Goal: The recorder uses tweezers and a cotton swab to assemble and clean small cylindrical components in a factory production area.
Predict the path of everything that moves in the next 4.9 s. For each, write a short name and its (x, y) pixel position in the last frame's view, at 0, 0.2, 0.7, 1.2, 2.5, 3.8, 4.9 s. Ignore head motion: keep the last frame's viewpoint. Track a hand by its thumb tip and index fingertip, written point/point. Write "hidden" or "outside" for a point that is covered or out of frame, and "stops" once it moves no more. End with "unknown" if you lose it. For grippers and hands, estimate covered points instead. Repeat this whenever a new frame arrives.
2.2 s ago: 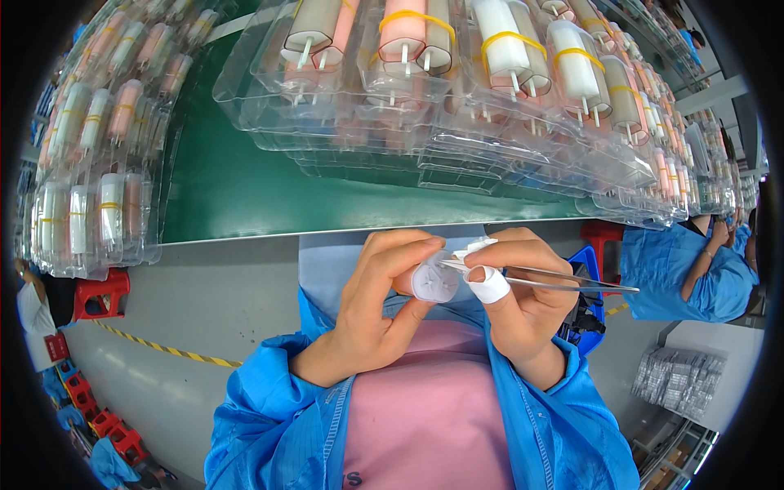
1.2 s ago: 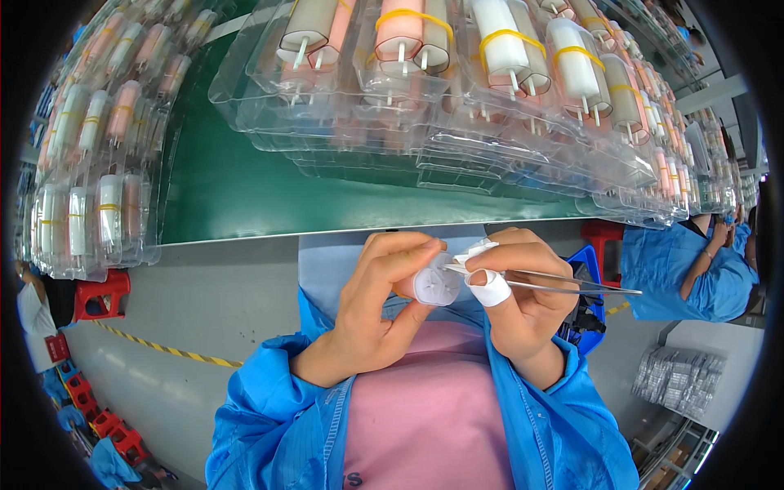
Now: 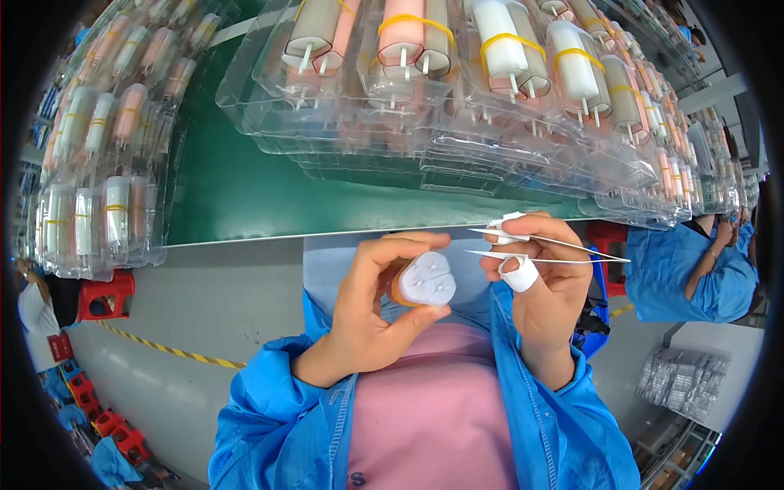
metal tweezers: (548, 249) (548, 254) (539, 287) (537, 285) (533, 289) (547, 280) (531, 304)
left hand: (447, 307)/(429, 246) (444, 312)/(418, 252) (430, 293)/(430, 239) (431, 298)/(434, 247) (427, 294)/(439, 245) (441, 298)/(425, 248) (434, 297)/(442, 234)
right hand: (501, 262)/(506, 227) (505, 264)/(502, 235) (469, 297)/(480, 268) (465, 289)/(473, 265) (458, 285)/(462, 267) (478, 284)/(491, 261) (449, 302)/(460, 282)

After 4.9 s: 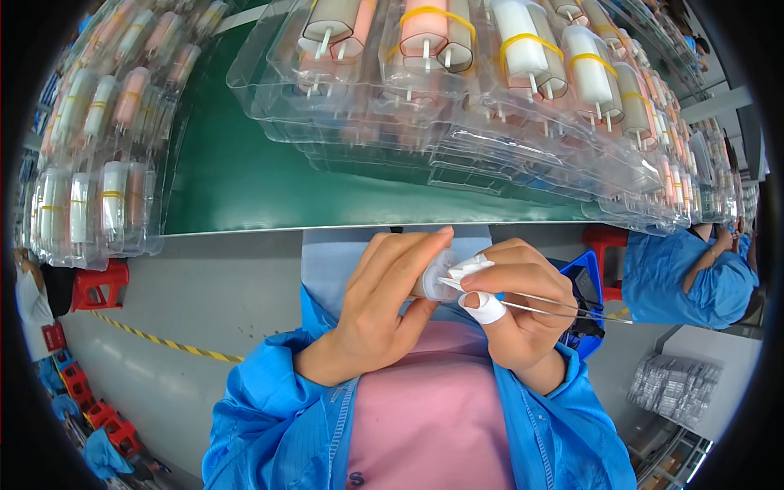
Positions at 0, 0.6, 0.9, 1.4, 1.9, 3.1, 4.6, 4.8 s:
metal tweezers: (535, 303) (540, 299) (543, 278) (549, 287) (549, 290) (548, 290) (543, 287) (542, 288)
left hand: (436, 294)/(448, 231) (418, 283)/(446, 231) (416, 284)/(444, 232) (443, 299)/(449, 244) (440, 301)/(453, 248) (442, 299)/(453, 243) (430, 291)/(443, 236) (431, 291)/(444, 237)
right hand: (453, 299)/(465, 279) (458, 295)/(463, 278) (465, 287)/(471, 269) (477, 289)/(491, 265) (474, 289)/(486, 271) (470, 287)/(483, 267) (463, 285)/(476, 264) (463, 284)/(471, 264)

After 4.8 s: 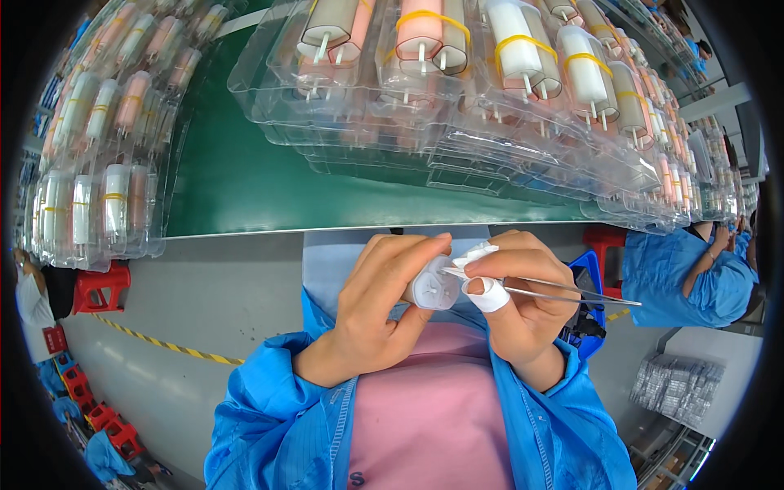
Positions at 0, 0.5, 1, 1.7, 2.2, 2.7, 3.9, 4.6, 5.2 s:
metal tweezers: (540, 288) (546, 278) (563, 255) (577, 263) (628, 259) (730, 174) (709, 140) (710, 148) (721, 182)
banded tube bundle (white, grey, pink): (431, 283) (436, 283) (428, 278) (415, 262) (425, 245) (525, 85) (525, 99) (548, 138) (557, 140)
left hand: (431, 292)/(443, 238) (433, 293)/(447, 240) (426, 286)/(441, 234) (450, 305)/(436, 213) (487, 296)/(445, 166) (516, 134)/outside (559, 176)/(533, 48) (571, 204)/(559, 65) (560, 201)/(562, 51)
right hand: (462, 284)/(470, 264) (464, 274)/(468, 260) (496, 269)/(503, 253) (513, 274)/(521, 236) (561, 271)/(575, 231) (689, 166)/(670, 117) (674, 147)/(652, 104) (663, 147)/(653, 102) (654, 165)/(660, 123)

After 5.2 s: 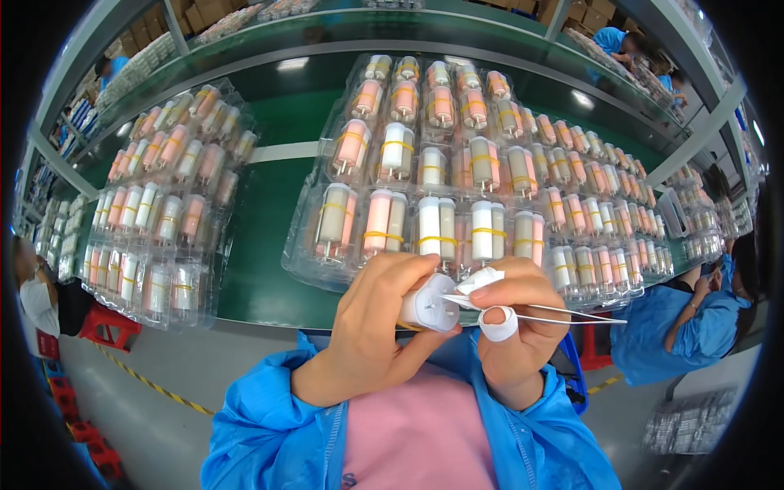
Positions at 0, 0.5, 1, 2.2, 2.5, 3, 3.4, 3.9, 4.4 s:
metal tweezers: (535, 312) (533, 313) (531, 318) (535, 314) (536, 311) (580, 297) (603, 291) (602, 284) (602, 291)
banded tube bundle (white, grey, pink): (429, 304) (431, 302) (434, 299) (431, 304) (429, 303) (347, 243) (420, 135) (440, 156) (440, 156)
left hand: (450, 323)/(434, 259) (446, 321)/(439, 259) (447, 318)/(443, 258) (449, 327)/(441, 264) (451, 327)/(442, 260) (371, 262)/(336, 183) (432, 144)/(420, 110) (564, 467)/(598, 424) outside/(568, 458)
right hand: (471, 314)/(476, 295) (461, 317)/(470, 297) (456, 316)/(464, 299) (462, 323)/(470, 304) (464, 323)/(474, 300) (559, 308)/(544, 281) (593, 292)/(579, 275) (591, 284)/(581, 271) (592, 288)/(582, 278)

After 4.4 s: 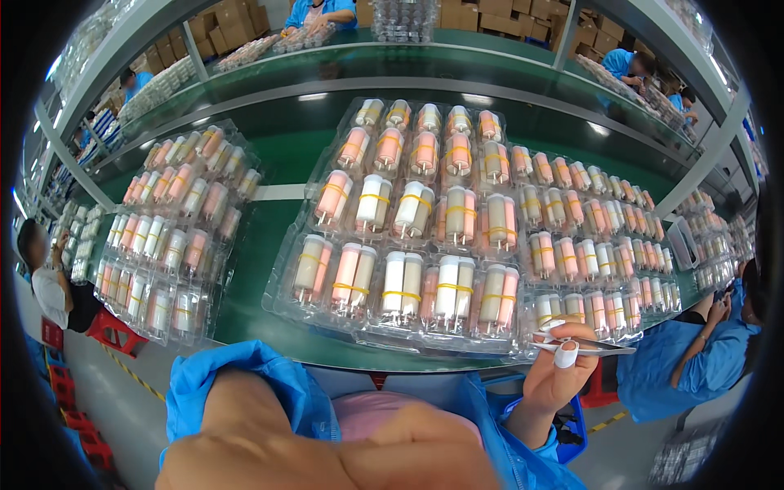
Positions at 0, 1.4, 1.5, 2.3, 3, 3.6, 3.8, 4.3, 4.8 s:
metal tweezers: (579, 347) (573, 334) (574, 334) (571, 374) (602, 358) (597, 341) (596, 345) (595, 354) (560, 365)
right hand: (567, 345)/(560, 332) (551, 331)/(549, 316) (557, 334)/(555, 319) (549, 357)/(551, 346) (586, 339)/(584, 329) (578, 330)/(574, 322) (581, 334)/(575, 325) (578, 344)/(579, 333) (530, 363)/(545, 346)

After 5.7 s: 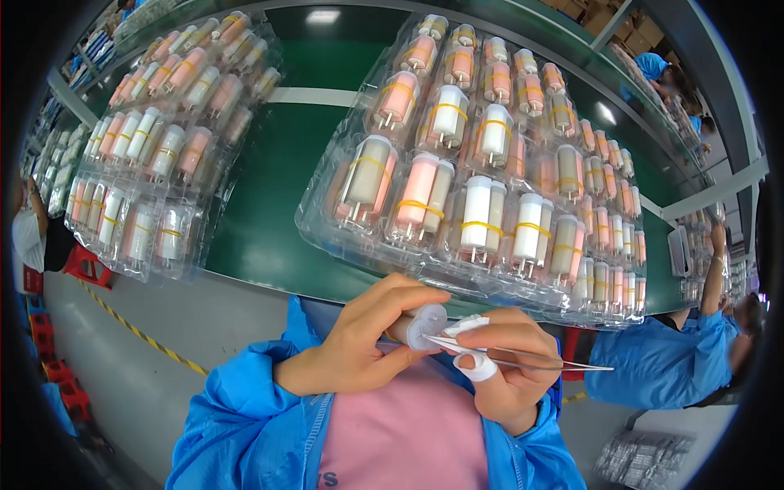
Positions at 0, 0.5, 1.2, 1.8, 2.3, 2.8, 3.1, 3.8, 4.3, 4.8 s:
metal tweezers: (521, 356) (510, 351) (512, 348) (514, 336) (510, 354) (514, 338) (519, 345) (519, 358) (522, 339) (525, 349)
left hand: (431, 348)/(444, 295) (425, 342)/(439, 293) (421, 345)/(440, 292) (419, 342)/(439, 283) (426, 343)/(444, 285) (419, 339)/(441, 282) (432, 358)/(444, 287) (416, 341)/(447, 285) (420, 342)/(445, 285) (432, 376)/(451, 299)
right hand: (446, 358)/(460, 331) (439, 349)/(452, 325) (439, 346)/(454, 328) (440, 336)/(448, 321) (435, 343)/(448, 327) (440, 334)/(451, 320) (452, 341)/(464, 321) (439, 348)/(455, 332) (455, 337)/(463, 319) (455, 345)/(468, 324)

